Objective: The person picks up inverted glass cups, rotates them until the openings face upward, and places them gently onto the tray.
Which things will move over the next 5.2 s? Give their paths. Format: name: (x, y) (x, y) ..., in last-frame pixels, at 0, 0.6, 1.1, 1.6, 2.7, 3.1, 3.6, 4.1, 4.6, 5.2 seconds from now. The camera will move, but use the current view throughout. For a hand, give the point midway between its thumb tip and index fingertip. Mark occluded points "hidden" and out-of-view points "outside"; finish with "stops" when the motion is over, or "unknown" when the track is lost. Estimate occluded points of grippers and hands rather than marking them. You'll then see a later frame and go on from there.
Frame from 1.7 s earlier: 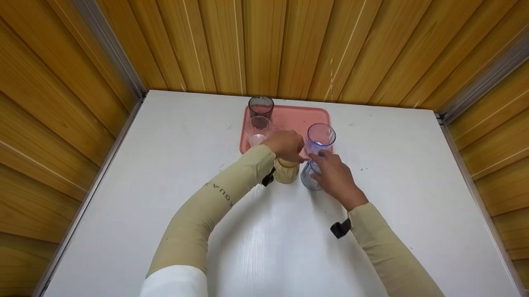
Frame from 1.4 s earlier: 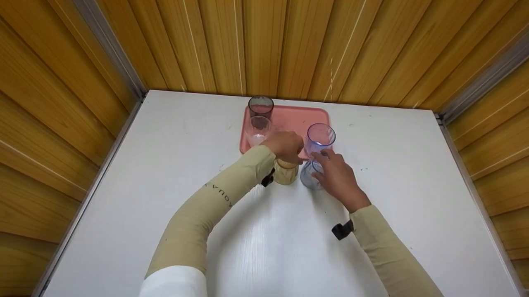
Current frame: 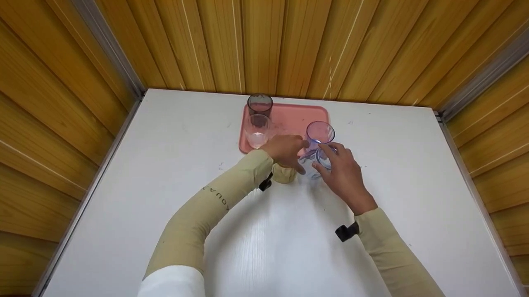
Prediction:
pale blue glass cup: (316, 163) (318, 159) (318, 157) (317, 155) (322, 152) (324, 150) (323, 145) (320, 143) (315, 142) (305, 135)
left hand: (311, 164) (311, 164) (312, 161) (311, 158) (314, 152) (315, 147) (316, 138) (315, 136) (309, 133) (299, 126)
right hand: (320, 157) (322, 153) (326, 150) (330, 147) (345, 141) (348, 140) (348, 140) (346, 140) (341, 139) (330, 144)

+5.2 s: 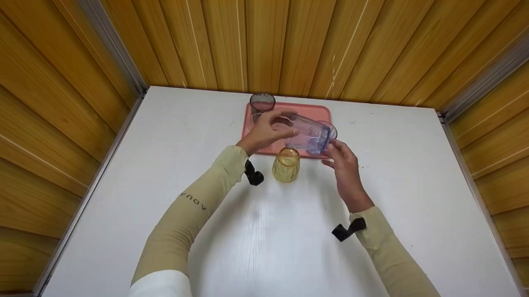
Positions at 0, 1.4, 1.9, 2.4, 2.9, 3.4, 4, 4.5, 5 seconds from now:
pale blue glass cup: (308, 134) (295, 122) (295, 122) (294, 120) (293, 118) (296, 116) (297, 115) stops
left hand: (302, 126) (297, 116) (299, 116) (300, 115) (302, 114) (305, 111) (307, 111) stops
right hand: (333, 144) (291, 161) (288, 159) (286, 159) (286, 159) stops

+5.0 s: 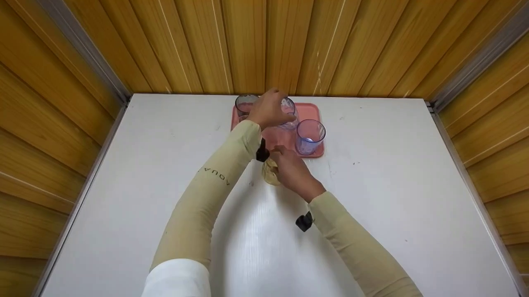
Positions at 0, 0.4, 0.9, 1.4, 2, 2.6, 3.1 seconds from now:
pale blue glass cup: (286, 114) (288, 113) (290, 112) (292, 110) (295, 110) (299, 109) hidden
left hand: (297, 110) (299, 108) (301, 108) (303, 109) (306, 109) (309, 108) unknown

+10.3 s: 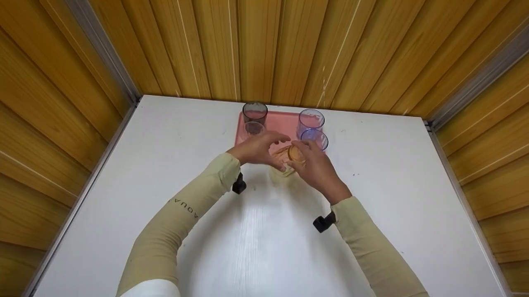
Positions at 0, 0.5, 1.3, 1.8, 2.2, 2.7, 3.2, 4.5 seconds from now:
yellow glass cup: (286, 161) (287, 158) (288, 157) (288, 158) (289, 157) (292, 153) stops
left hand: (293, 157) (293, 159) (293, 161) (293, 163) (292, 161) (291, 150) (287, 139) (290, 144)
right hand: (294, 155) (294, 152) (292, 154) (293, 155) (296, 155) (301, 152) (304, 150) (298, 155)

